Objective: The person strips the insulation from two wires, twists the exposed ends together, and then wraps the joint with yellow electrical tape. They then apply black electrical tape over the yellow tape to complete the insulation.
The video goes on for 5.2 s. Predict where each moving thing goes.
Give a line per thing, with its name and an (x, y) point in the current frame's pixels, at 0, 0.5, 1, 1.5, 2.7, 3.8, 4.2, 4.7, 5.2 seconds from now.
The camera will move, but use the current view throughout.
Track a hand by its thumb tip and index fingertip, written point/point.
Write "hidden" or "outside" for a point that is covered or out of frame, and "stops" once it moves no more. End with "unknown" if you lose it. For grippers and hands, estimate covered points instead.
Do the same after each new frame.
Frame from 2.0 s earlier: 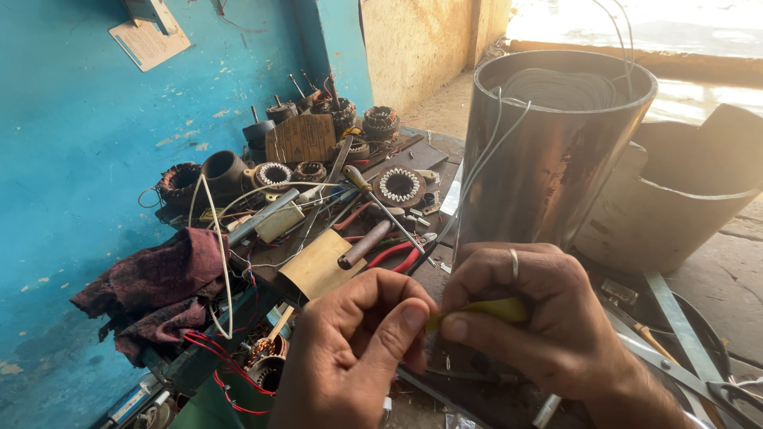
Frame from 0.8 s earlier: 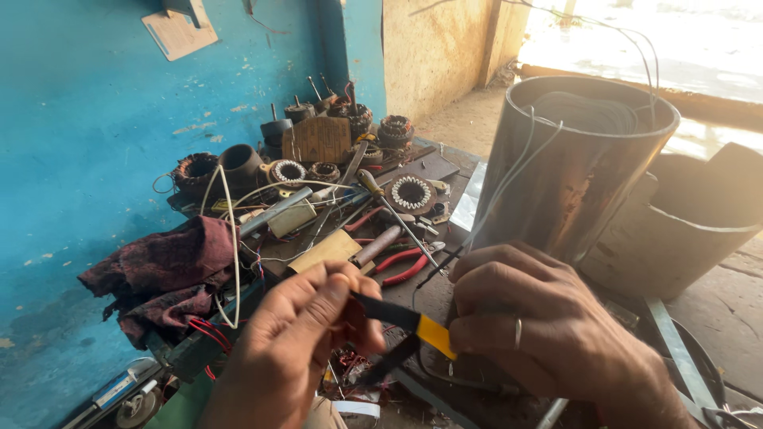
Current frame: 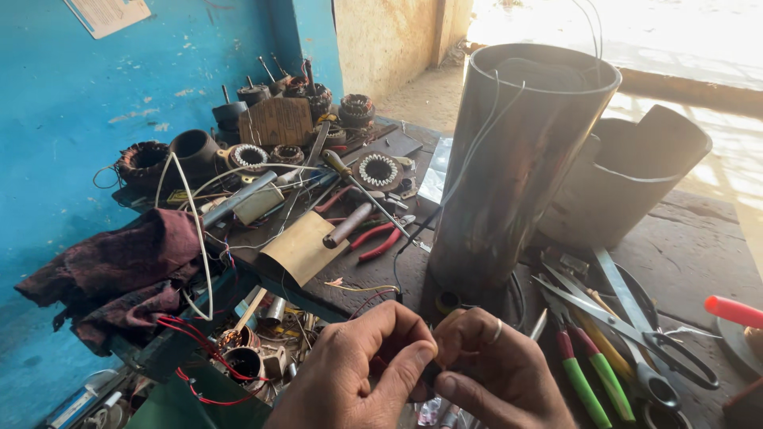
black tape strip with yellow backing: (432, 371) (461, 332) (411, 276) (410, 287) (438, 334) (436, 283) (431, 316) (431, 332) (419, 268)
spliced grey wire with black joint: (416, 234) (416, 234) (417, 257) (421, 269) (434, 287) (439, 291) (421, 289) (417, 292) (428, 279)
left hand: (428, 344)/(423, 352) (408, 267)/(401, 246) (395, 300)/(385, 254) (404, 305)/(401, 287) (415, 305)/(412, 297) (430, 305)/(436, 309) (412, 301)/(434, 306) (407, 298)/(413, 314) (417, 304)/(410, 277)
right hand: (443, 380)/(444, 352) (471, 335)/(459, 332) (425, 284)/(421, 279) (428, 290)/(421, 280) (429, 319)/(423, 303) (413, 224)/(403, 204) (424, 294)/(409, 282) (443, 340)/(444, 330) (405, 244)/(422, 251)

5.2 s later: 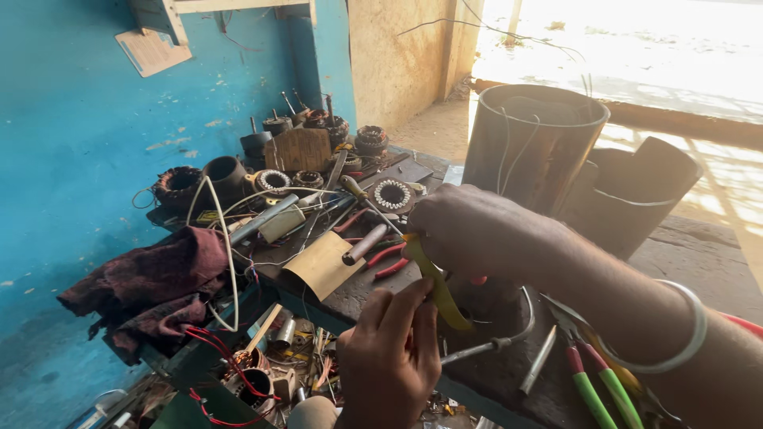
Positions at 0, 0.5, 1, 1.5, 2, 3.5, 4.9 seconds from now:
black tape strip with yellow backing: (429, 272) (420, 263) (439, 315) (416, 251) (428, 266) (385, 252) (431, 264)
spliced grey wire with black joint: (436, 284) (445, 286) (419, 290) (451, 287) (436, 281) (421, 273) (436, 293)
left hand: (429, 302)/(423, 277) (435, 298)/(431, 295) (411, 297)/(429, 301) (440, 307)/(436, 305) (425, 290)/(427, 293) (415, 286)/(417, 291) (433, 303)/(436, 299)
right hand: (417, 250)/(432, 257) (387, 217)/(423, 239) (424, 305)/(418, 288) (422, 233)/(427, 232) (405, 232)/(405, 225) (397, 237)/(399, 229) (433, 230)/(435, 222)

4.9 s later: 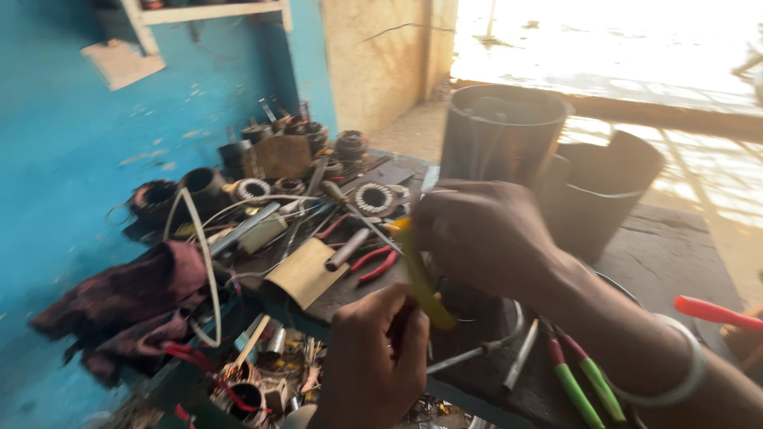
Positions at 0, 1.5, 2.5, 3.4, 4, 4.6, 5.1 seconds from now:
black tape strip with yellow backing: (417, 269) (428, 307) (427, 308) (432, 332) (474, 345) (412, 261) (436, 295)
spliced grey wire with black joint: (423, 298) (420, 281) (420, 299) (425, 284) (432, 283) (423, 276) (420, 285)
left hand: (421, 307)/(424, 303) (408, 307)/(417, 294) (415, 311)/(428, 299) (415, 301)/(427, 303) (416, 304)/(429, 305) (424, 288)/(412, 273) (415, 294)/(431, 293)
right hand: (418, 235)/(420, 227) (433, 315)/(388, 275) (428, 311)/(405, 284) (421, 267)/(404, 245) (445, 311)/(446, 299) (402, 240)/(426, 249) (432, 275)/(412, 261)

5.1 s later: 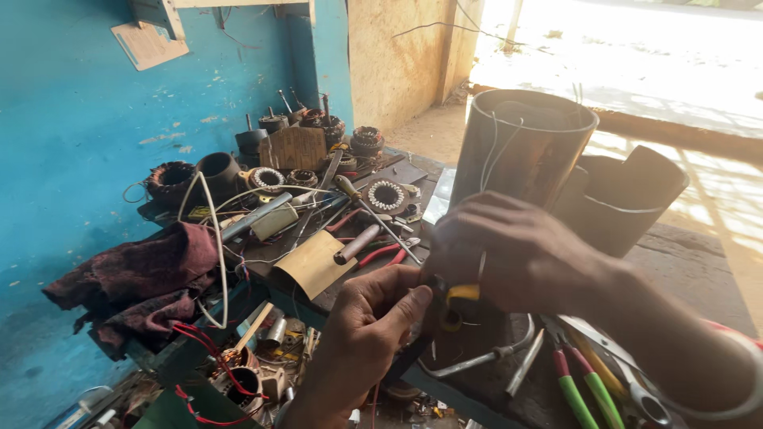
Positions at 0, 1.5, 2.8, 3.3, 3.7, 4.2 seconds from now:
black tape strip with yellow backing: (451, 292) (440, 271) (449, 269) (447, 293) (418, 262) (405, 233)
spliced grey wire with black joint: (433, 281) (427, 268) (424, 256) (425, 262) (441, 261) (443, 250)
left hand: (428, 289)/(444, 290) (417, 276)/(428, 278) (424, 270)/(435, 277) (418, 271)/(434, 272) (443, 271)/(433, 266) (438, 268)/(437, 279)
right hand: (447, 271)/(430, 255) (439, 263)/(424, 245) (415, 226)/(401, 212) (437, 280)/(435, 258) (426, 217)/(438, 226) (416, 211)/(404, 202)

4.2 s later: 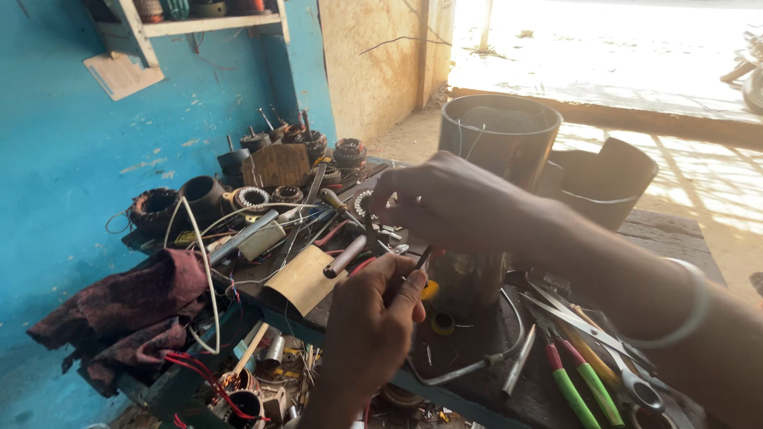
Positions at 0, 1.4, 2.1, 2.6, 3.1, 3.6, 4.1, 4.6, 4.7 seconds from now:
black tape strip with yellow backing: (384, 244) (432, 274) (438, 265) (402, 235) (434, 257) (394, 211) (425, 197) (477, 173) (486, 179)
spliced grey wire with black joint: (423, 257) (418, 255) (414, 256) (415, 246) (409, 247) (424, 242) (428, 200) (453, 207) (456, 183)
left hand: (419, 276)/(420, 287) (413, 269)/(419, 264) (409, 266)/(422, 267) (404, 253)/(401, 240) (400, 251)/(412, 255) (427, 254)/(409, 240) (430, 221)/(423, 201) (447, 219)/(449, 224) (448, 193)/(452, 205)
right hand: (392, 222)/(380, 214) (391, 215)/(389, 216) (410, 235)/(411, 228) (402, 228)/(426, 233) (424, 245)/(417, 231) (401, 219)/(420, 216) (407, 181)/(419, 196) (476, 170)/(453, 139) (477, 163)/(459, 140)

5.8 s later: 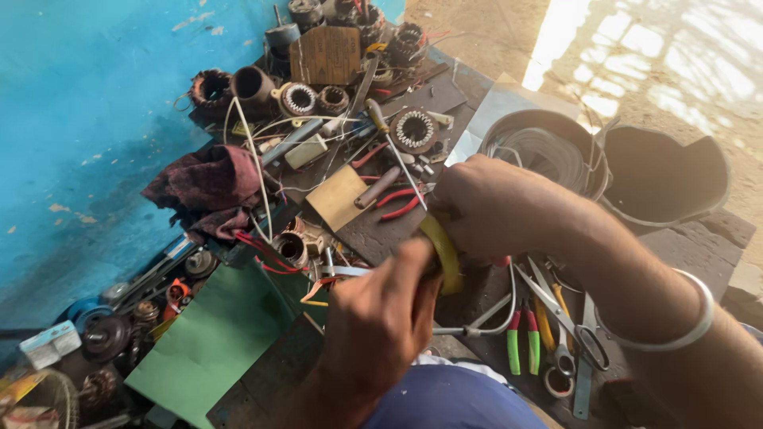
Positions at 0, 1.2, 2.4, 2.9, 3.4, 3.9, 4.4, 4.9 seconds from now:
black tape strip with yellow backing: (442, 250) (423, 223) (402, 191) (480, 279) (409, 212) (440, 247) (447, 268) (414, 238)
spliced grey wire with black joint: (438, 268) (437, 245) (441, 240) (438, 254) (438, 234) (450, 247) (434, 254) (439, 246)
left hand: (439, 282)/(428, 259) (432, 264)/(420, 249) (428, 256)/(426, 240) (428, 264)/(436, 264) (430, 248)/(421, 231) (436, 266)/(432, 254) (427, 261)/(439, 266) (431, 257)/(413, 252)
right hand: (422, 229)/(457, 238) (434, 227)/(440, 223) (424, 219)/(429, 210) (447, 263)/(460, 244) (419, 217)/(414, 207) (429, 192)/(429, 165) (450, 256)/(442, 235) (426, 220)/(419, 214)

